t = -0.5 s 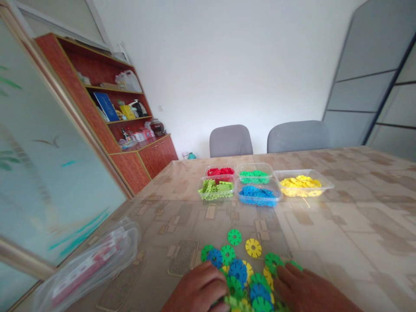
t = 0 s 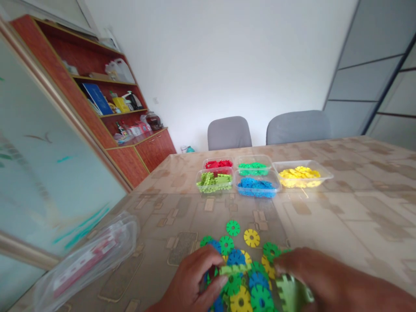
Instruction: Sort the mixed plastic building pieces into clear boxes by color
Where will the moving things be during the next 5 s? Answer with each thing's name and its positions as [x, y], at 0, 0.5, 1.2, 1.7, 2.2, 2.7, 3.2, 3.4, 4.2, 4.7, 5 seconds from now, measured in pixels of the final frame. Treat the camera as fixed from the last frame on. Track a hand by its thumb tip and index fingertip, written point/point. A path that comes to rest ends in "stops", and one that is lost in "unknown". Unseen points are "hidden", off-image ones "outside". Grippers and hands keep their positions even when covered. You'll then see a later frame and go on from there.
lime green square piece: [234, 270] [216, 196] [218, 176] hidden hidden hidden hidden hidden hidden hidden hidden
lime green square piece: [292, 291] [275, 264] [265, 237] [254, 207] [243, 208] [211, 177] hidden hidden hidden hidden hidden
left hand: [224, 278]/[223, 276] [208, 200]/[209, 199] [215, 177]/[215, 174] [217, 170]/[220, 171] [243, 221]/[245, 197] [213, 178]/[212, 176] [216, 178]/[213, 176] [217, 176]/[216, 172] [216, 174]/[216, 171] [214, 169]/[215, 166] [214, 175]/[213, 173]
right hand: outside/[275, 277] [285, 264]/[268, 255] [270, 234]/[256, 227] [256, 201]/[252, 197] [251, 205]/[250, 202] [253, 203]/[249, 202] [253, 205]/[251, 206] [254, 205]/[252, 205] unknown

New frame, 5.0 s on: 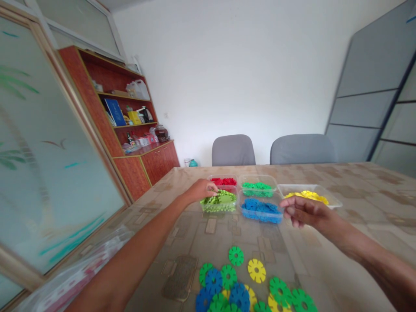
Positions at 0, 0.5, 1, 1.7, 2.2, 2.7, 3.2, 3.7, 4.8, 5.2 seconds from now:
green snowflake disc: [280, 291] [280, 291] [287, 306] outside outside outside outside outside [272, 180] hidden
green snowflake disc: hidden outside outside outside outside outside outside [215, 299] [252, 181] hidden
green snowflake disc: hidden outside outside outside outside outside outside outside [267, 181] hidden
left hand: [218, 193]/[217, 191] [215, 233]/[223, 229] outside/[234, 306] [224, 306]/outside outside/[230, 309] outside outside [216, 300]/[215, 303] [259, 173]/[260, 172] [239, 204]/[244, 202]
right hand: [288, 207]/[279, 207] [291, 267]/[284, 265] outside/[276, 300] outside outside outside unknown

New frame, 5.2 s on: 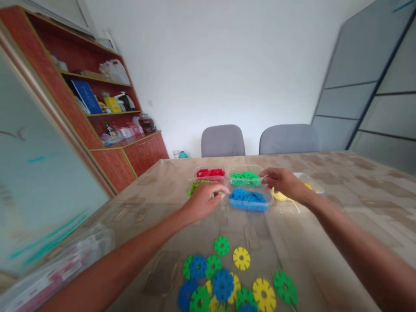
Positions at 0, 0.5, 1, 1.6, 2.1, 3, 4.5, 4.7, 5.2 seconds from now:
green snowflake disc: [222, 246] [222, 246] [220, 244] [192, 258] [188, 245] [207, 241] hidden hidden hidden
yellow snowflake disc: [241, 258] [241, 258] [241, 258] [241, 258] [241, 258] [241, 258] [245, 262] [249, 261] [261, 274]
green snowflake disc: [285, 287] [257, 268] [249, 256] [260, 270] [211, 261] [213, 236] hidden hidden hidden
green snowflake disc: [189, 266] hidden hidden hidden [194, 256] [207, 249] hidden hidden hidden
green snowflake disc: [213, 266] [213, 266] [213, 266] [213, 266] [212, 263] [213, 239] hidden hidden hidden
blue snowflake disc: [198, 267] [198, 267] [198, 267] [198, 267] [198, 267] [198, 267] [198, 267] [192, 287] [178, 287]
left hand: [225, 195]/[230, 193] [210, 273]/[218, 255] [218, 252]/[220, 242] [194, 278]/[200, 262] [193, 258]/[200, 247] [210, 251]/[200, 243] outside/[217, 283] [203, 296]/[213, 281] [198, 299]/[206, 276]
right hand: [263, 180]/[259, 178] [261, 280]/[245, 264] [244, 261]/[243, 253] [269, 268]/[260, 260] [221, 265]/[206, 265] [212, 247]/[213, 236] [246, 270]/[244, 259] [255, 265]/[246, 263] [259, 270]/[253, 269]

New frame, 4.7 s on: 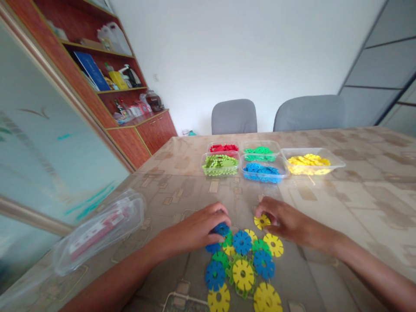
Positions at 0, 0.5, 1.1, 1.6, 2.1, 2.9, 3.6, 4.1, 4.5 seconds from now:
yellow snowflake disc: [262, 221] [273, 231] hidden hidden hidden hidden hidden hidden hidden
blue snowflake disc: [221, 230] [212, 227] hidden hidden hidden hidden hidden hidden hidden
blue snowflake disc: [242, 242] [242, 242] [256, 221] [254, 224] stops
yellow snowflake disc: [273, 244] [273, 244] [273, 244] [273, 244] [281, 253] [285, 260] stops
green snowflake disc: [261, 249] [261, 249] [261, 249] [261, 249] [266, 259] [260, 249] [261, 264] stops
left hand: [224, 242]/[232, 232] [219, 244]/[225, 229] [222, 249]/[228, 247] [224, 272]/[225, 263] [221, 266]/[231, 266] [218, 273]/[227, 264] [220, 260]/[227, 262] [217, 274]/[225, 261] [221, 247]/[224, 248]
right hand: [267, 225]/[260, 223] [272, 228]/[266, 227] [257, 225]/[265, 231] [269, 224]/[265, 222] [285, 266]/[261, 259] [266, 255]/[279, 250] [265, 223]/[263, 225] [265, 246]/[258, 247] [278, 262]/[258, 253]

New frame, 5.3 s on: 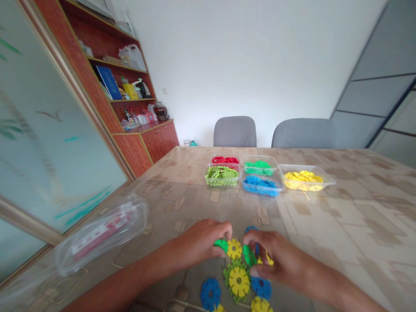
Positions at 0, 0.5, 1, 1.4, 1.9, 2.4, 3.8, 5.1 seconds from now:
lime green square piece: [237, 279] [237, 279] [237, 279] [237, 279] [237, 279] [237, 279] [243, 259] hidden
green snowflake disc: [248, 255] [249, 241] [249, 235] [264, 214] [264, 157] hidden hidden hidden
green snowflake disc: [222, 246] [231, 244] [240, 240] [258, 217] [261, 160] hidden hidden hidden
left hand: [224, 257]/[229, 245] [230, 248]/[237, 236] [243, 240]/[237, 223] [237, 228]/[234, 219] [227, 211]/[228, 203] [224, 258]/[232, 214] [236, 276]/[236, 240] [219, 174]/[220, 169]
right hand: [255, 274]/[246, 256] [257, 259]/[247, 242] [248, 247]/[250, 239] [257, 219]/[263, 219] [260, 155]/[261, 151] [276, 221]/[266, 206] [245, 248]/[239, 256] [275, 237]/[272, 241]

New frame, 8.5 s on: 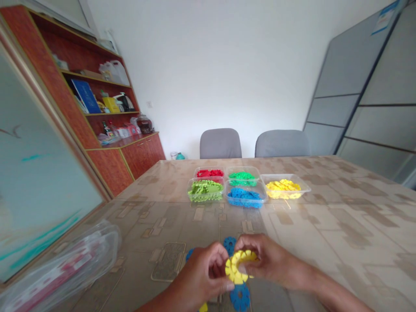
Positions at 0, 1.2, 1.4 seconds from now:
left hand: [231, 287]/[227, 269] outside/[196, 301] outside/[195, 304]
right hand: [237, 271]/[240, 264] [240, 266]/[242, 257] [245, 262]/[245, 255]

